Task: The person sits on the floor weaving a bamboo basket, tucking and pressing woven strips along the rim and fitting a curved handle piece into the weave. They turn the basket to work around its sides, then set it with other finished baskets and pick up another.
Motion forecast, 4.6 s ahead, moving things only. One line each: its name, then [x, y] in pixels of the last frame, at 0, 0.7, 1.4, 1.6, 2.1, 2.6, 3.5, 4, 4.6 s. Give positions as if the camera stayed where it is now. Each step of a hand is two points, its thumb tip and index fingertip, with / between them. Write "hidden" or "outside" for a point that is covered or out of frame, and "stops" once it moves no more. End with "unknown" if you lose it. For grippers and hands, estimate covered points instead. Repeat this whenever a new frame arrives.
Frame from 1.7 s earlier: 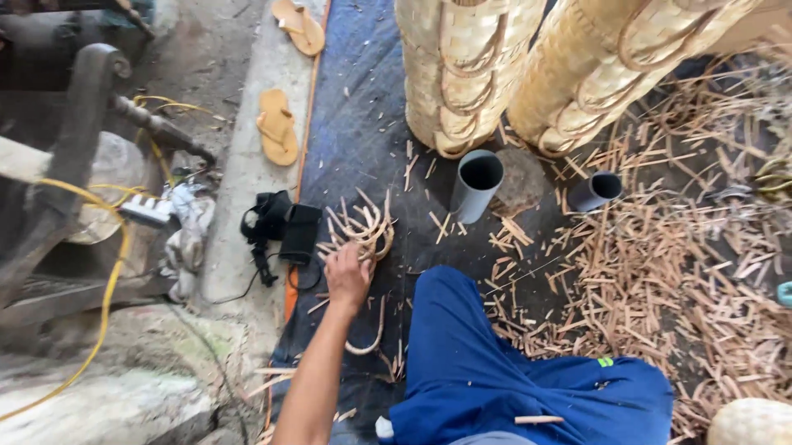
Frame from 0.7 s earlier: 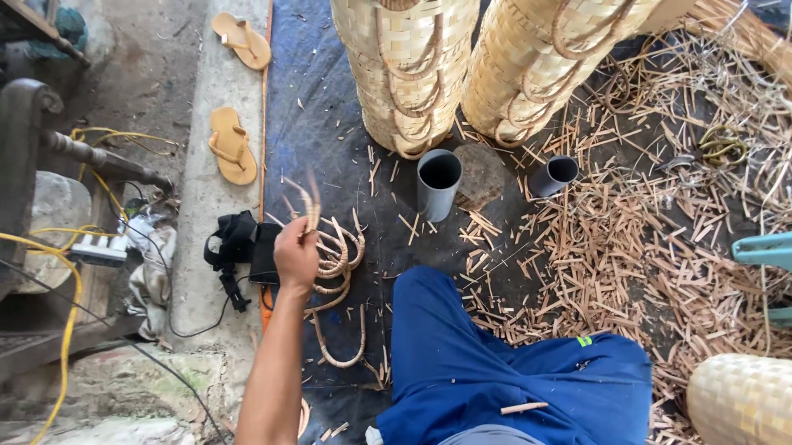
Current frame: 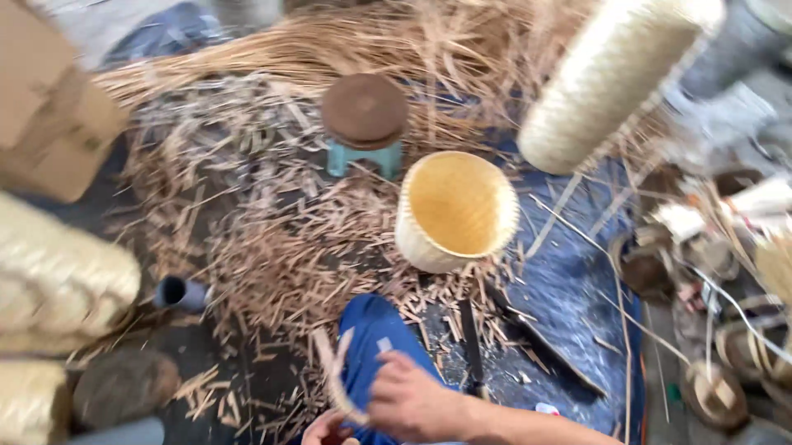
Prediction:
woven bamboo basket: [455, 213] [455, 213] [410, 218] [391, 272] [374, 312] [366, 355] [361, 395] [355, 417] [330, 409]
curved rattan handle piece: [338, 386] [548, 266] [462, 153] [442, 216] [427, 208] [395, 292] [341, 432] outside [435, 209]
curved rattan handle piece: [334, 381] [487, 308] [492, 323] stops
left hand: [342, 421]/[336, 408] [345, 441]/[334, 430] [302, 439]/[263, 427] [284, 419]/[262, 383] outside/[251, 416] [320, 429]/[303, 388] [327, 433]/[322, 422] outside outside/[275, 441]
right hand: [380, 425]/[386, 414] [513, 286]/[520, 285] [466, 167]/[459, 176] [441, 217]/[420, 214] [435, 222]/[427, 231] [385, 274]/[385, 269] [307, 370]/[301, 372] outside/[217, 437] [411, 264]/[400, 256]

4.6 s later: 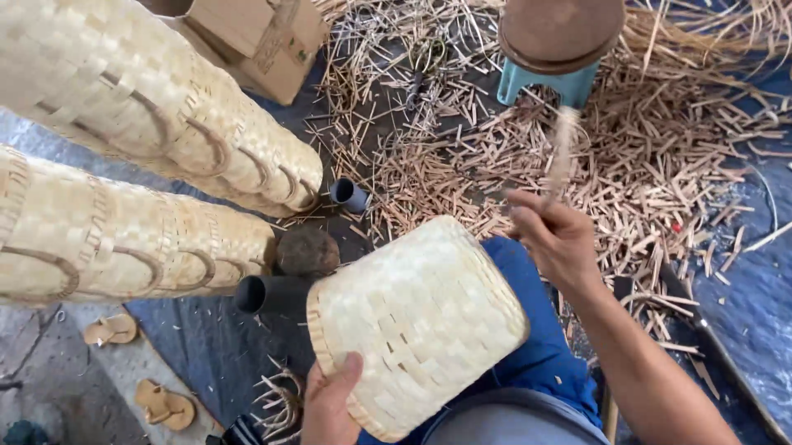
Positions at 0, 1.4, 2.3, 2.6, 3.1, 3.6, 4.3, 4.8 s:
woven bamboo basket: [416, 326] [413, 330] [418, 324] [417, 322] [420, 320] [425, 321] [426, 317] [432, 319]
curved rattan handle piece: [559, 161] [483, 318] [452, 319] [433, 332] [491, 314] [481, 353] [492, 340] [494, 316]
left hand: [355, 354]/[359, 328] [388, 372]/[396, 337] [401, 364]/[402, 334] [399, 365]/[405, 339] [393, 363]/[398, 340] [392, 360]/[404, 339] [403, 367]/[414, 343] [421, 385]/[407, 343]
right hand: [515, 215]/[505, 205] [449, 335]/[464, 255] [443, 344]/[467, 257] [439, 352]/[454, 265] [459, 344]/[475, 285] [454, 390]/[428, 354] [460, 389]/[433, 352] [444, 353]/[457, 348]

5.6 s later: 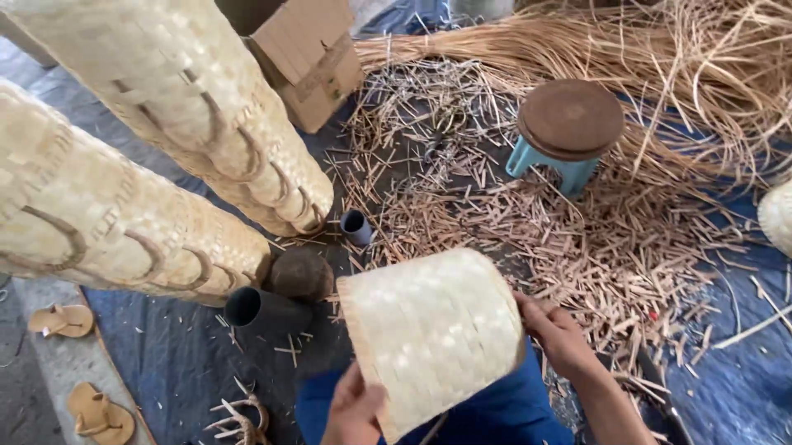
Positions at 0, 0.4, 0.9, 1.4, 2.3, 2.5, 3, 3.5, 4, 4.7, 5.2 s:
woven bamboo basket: [431, 339] [429, 336] [400, 351] [423, 363] [401, 362] [395, 359] [401, 388] [407, 398] [407, 398] [409, 394] [408, 385]
curved rattan handle piece: [536, 326] [548, 311] [548, 280] [525, 287] [473, 302] [474, 310] [525, 269] [413, 307] [386, 315] [383, 318] [391, 300]
left hand: [377, 384]/[382, 347] [382, 377]/[385, 354] [318, 375]/[322, 346] [324, 366]/[321, 348] [315, 306]/[322, 309] [315, 310]/[316, 315] [357, 340]/[348, 330] [377, 347]/[365, 332] [386, 368]/[362, 327] [389, 365]/[358, 317] [424, 413]/[392, 382]
right hand: [527, 304]/[506, 296] [525, 314]/[509, 306] [534, 288]/[544, 280] [485, 364]/[482, 284] [473, 421]/[470, 308] [472, 418]/[470, 319] [564, 261]/[553, 234] [428, 298]/[413, 293] [395, 304]/[383, 296] [389, 308]/[381, 303] [403, 281]/[392, 284]

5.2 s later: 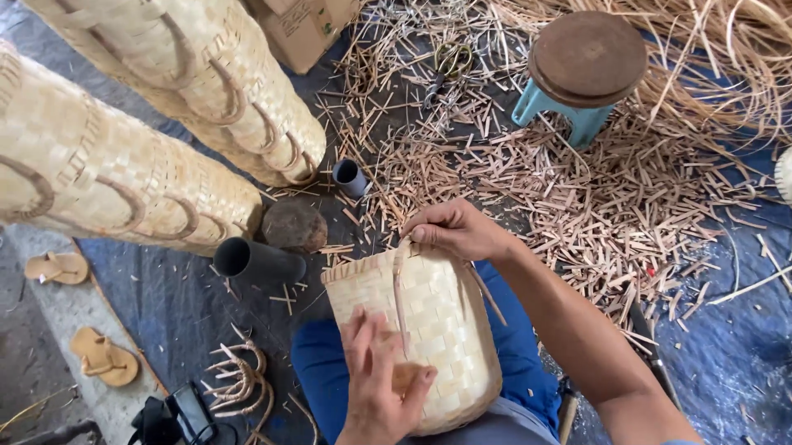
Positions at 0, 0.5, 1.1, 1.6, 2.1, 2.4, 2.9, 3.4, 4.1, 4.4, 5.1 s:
curved rattan handle piece: [401, 253] [401, 250] [407, 251] [392, 275] [392, 274] [394, 273] [397, 273] [398, 279] [399, 278] [399, 280] [398, 261]
left hand: [429, 367]/[399, 335] [435, 349]/[394, 322] [436, 349]/[398, 331] [431, 363]/[394, 342] [432, 376]/[407, 363] [432, 377]/[408, 362] [432, 376]/[410, 359] [435, 369]/[411, 361] [436, 373]/[415, 357] [439, 368]/[411, 356] [379, 288]/[368, 259]
right hand: [415, 234]/[402, 237] [416, 233]/[404, 236] [423, 240]/[416, 231] [405, 265]/[398, 260] [399, 264]/[397, 254] [400, 260]/[401, 253] [404, 259]/[404, 255] [402, 265]/[406, 262] [405, 263]/[408, 261] [405, 265]/[408, 263] [416, 268]/[394, 248]

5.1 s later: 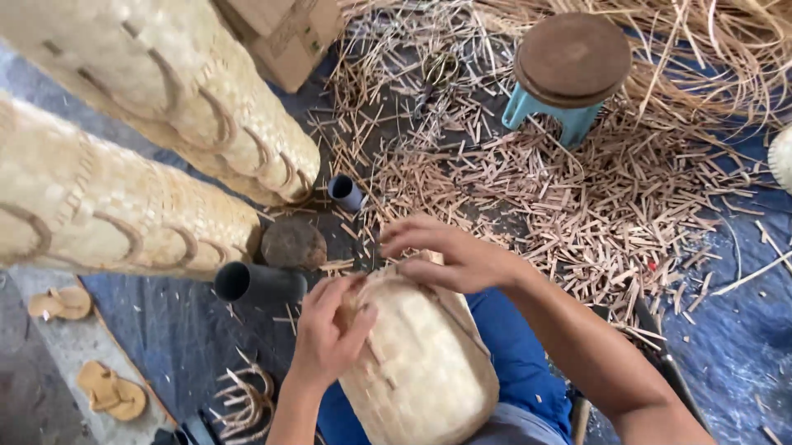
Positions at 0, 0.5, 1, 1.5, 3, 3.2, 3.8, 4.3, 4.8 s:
woven bamboo basket: [415, 358] [418, 344] [421, 345] [424, 346] [424, 349] [423, 348] [416, 344] [426, 346] [433, 350]
curved rattan handle piece: [386, 272] [385, 275] [385, 275] [384, 280] [389, 271] [385, 265] [313, 307] [331, 304] [376, 270]
left hand: [369, 299]/[357, 271] [361, 285]/[359, 271] [354, 284]/[355, 272] [354, 284]/[357, 267] [364, 275]/[369, 263] [360, 272]/[368, 260] [302, 278]/[333, 275] [326, 271]/[361, 271] [370, 256]/[390, 266]
right hand: [404, 278]/[381, 259] [424, 326]/[399, 267] [424, 323]/[401, 276] [424, 330]/[396, 273] [419, 296]/[401, 264] [405, 283]/[409, 265] [350, 299]/[346, 283] [361, 296]/[364, 279] [392, 285]/[400, 273]

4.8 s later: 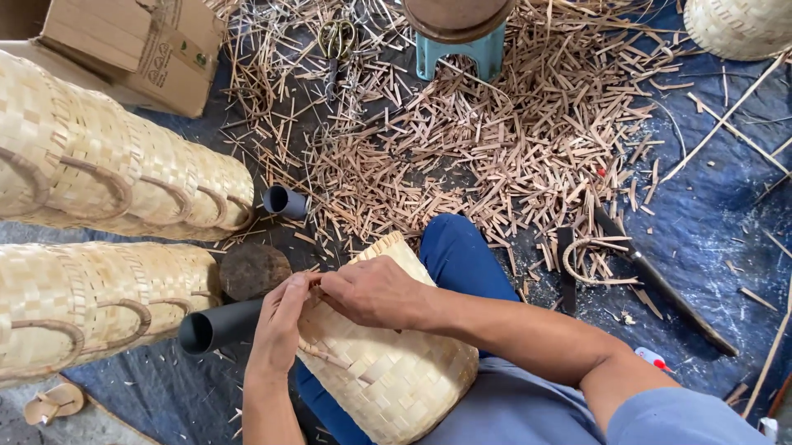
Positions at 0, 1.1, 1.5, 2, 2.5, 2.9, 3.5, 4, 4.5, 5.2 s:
woven bamboo basket: [387, 346] [395, 360] [399, 350] [409, 297] [432, 322] [427, 330] [426, 328] [427, 327] [423, 327] [422, 321]
curved rattan handle piece: [309, 290] [331, 288] [348, 292] [304, 339] [354, 380] [357, 367] [336, 373] [336, 367] [337, 378] [349, 369]
left hand: [299, 279]/[327, 280] [316, 269]/[341, 282] [337, 267]/[342, 293] [279, 337]/[323, 328] [363, 385]/[349, 367] [360, 381]/[347, 362] [403, 410]/[369, 369] [395, 396]/[379, 394] [345, 415]/[327, 371] [356, 376]/[341, 359]
right hand: [327, 301]/[331, 286] [339, 301]/[352, 286] [354, 300]/[375, 290] [406, 230]/[393, 207] [411, 270]/[382, 242] [405, 289]/[374, 257] [398, 261]/[379, 250] [394, 264]/[382, 258] [391, 267]/[375, 254] [407, 258]/[376, 248]

